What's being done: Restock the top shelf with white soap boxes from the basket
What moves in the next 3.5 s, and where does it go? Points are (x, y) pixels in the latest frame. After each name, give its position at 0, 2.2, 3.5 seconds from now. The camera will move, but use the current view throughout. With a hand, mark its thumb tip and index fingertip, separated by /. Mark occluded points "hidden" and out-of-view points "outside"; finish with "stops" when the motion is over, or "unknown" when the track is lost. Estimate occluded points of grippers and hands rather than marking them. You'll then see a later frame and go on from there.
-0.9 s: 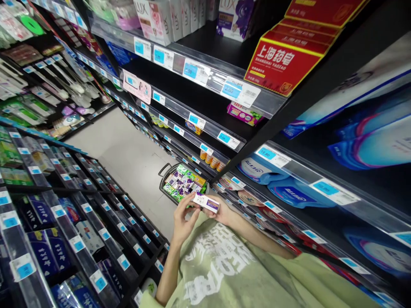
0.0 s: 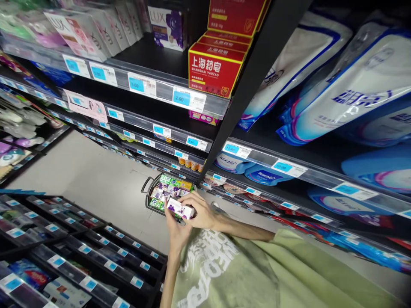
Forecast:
white and purple LUX soap box: (180, 209) (164, 32) hidden
left hand: (193, 216)/(167, 199) (184, 60)/(157, 28) (197, 236)/(197, 240)
right hand: (183, 217)/(180, 208) (210, 214)/(208, 216) (194, 207)/(192, 196)

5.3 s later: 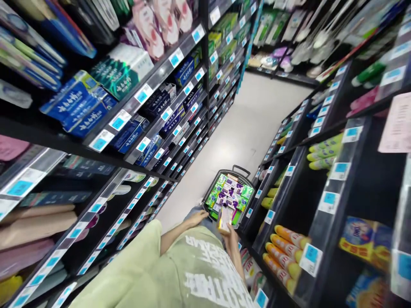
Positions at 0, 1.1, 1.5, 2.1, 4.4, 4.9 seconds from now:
yellow OMO soap pack: (225, 220) (241, 216) (264, 257) (296, 295) (254, 298) (267, 237)
left hand: (212, 210)/(212, 214) (241, 215)/(257, 196) (253, 230)/(272, 216) (273, 267)/(303, 242) (226, 269)/(229, 302) (253, 239)/(275, 220)
right hand: (228, 222)/(225, 222) (257, 244)/(243, 209) (273, 287)/(276, 262) outside/(302, 296) (295, 276)/(265, 255) (287, 257)/(279, 234)

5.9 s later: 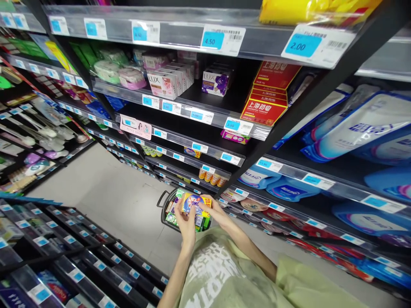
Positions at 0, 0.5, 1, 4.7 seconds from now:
yellow OMO soap pack: (196, 204) (197, 210) (192, 225) hidden
left hand: (191, 205)/(182, 200) (191, 210)/(183, 204) (186, 221)/(184, 219) (180, 146)/(180, 142)
right hand: (199, 205)/(199, 198) (201, 210)/(199, 203) (195, 232)/(197, 219) (195, 213)/(196, 215)

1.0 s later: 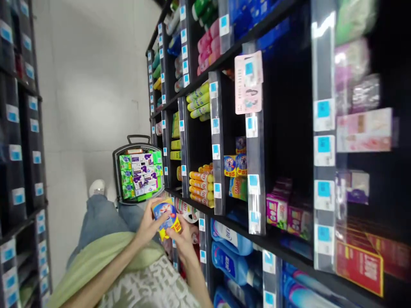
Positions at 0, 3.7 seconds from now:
left hand: (168, 210)/(162, 200) (232, 144)/(234, 140)
right hand: (166, 232)/(172, 216) (170, 201)/(166, 201)

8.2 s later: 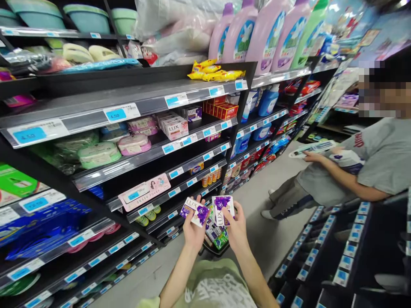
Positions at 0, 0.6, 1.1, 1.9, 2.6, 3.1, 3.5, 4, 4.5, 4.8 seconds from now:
white and purple LUX soap box: (195, 211) (195, 209) (195, 213) (194, 240) (202, 242) (202, 243) (202, 243) (203, 243) stops
white and purple LUX soap box: (223, 210) (220, 208) (224, 222) (220, 217) (252, 218) (252, 218) (230, 216) (230, 210) (227, 208) (225, 207)
left hand: (192, 209)/(190, 198) (193, 207)/(189, 196) (192, 210)/(190, 200) (194, 235)/(191, 225) (203, 239)/(200, 228) (204, 239)/(202, 229) (205, 239)/(203, 230) (205, 239)/(204, 230) (203, 237)/(203, 229) (202, 237)/(202, 229)
right hand: (224, 207)/(229, 202) (219, 215)/(225, 199) (224, 218)/(229, 209) (231, 209)/(229, 204) (241, 217)/(242, 214) (240, 217)/(239, 211) (239, 212)/(236, 211) (234, 211)/(239, 208) (231, 210)/(236, 207) (227, 213)/(234, 205)

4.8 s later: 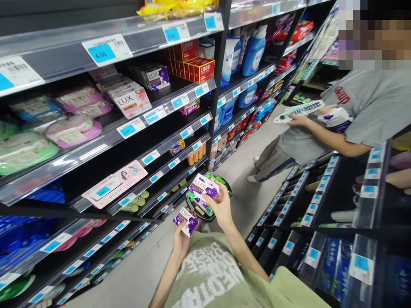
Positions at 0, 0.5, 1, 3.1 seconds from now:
white and purple LUX soap box: (204, 189) (206, 195) (198, 191) (169, 75)
right hand: (205, 195)/(213, 185) (203, 200)/(212, 194) (200, 187)/(197, 188) (159, 79)/(163, 73)

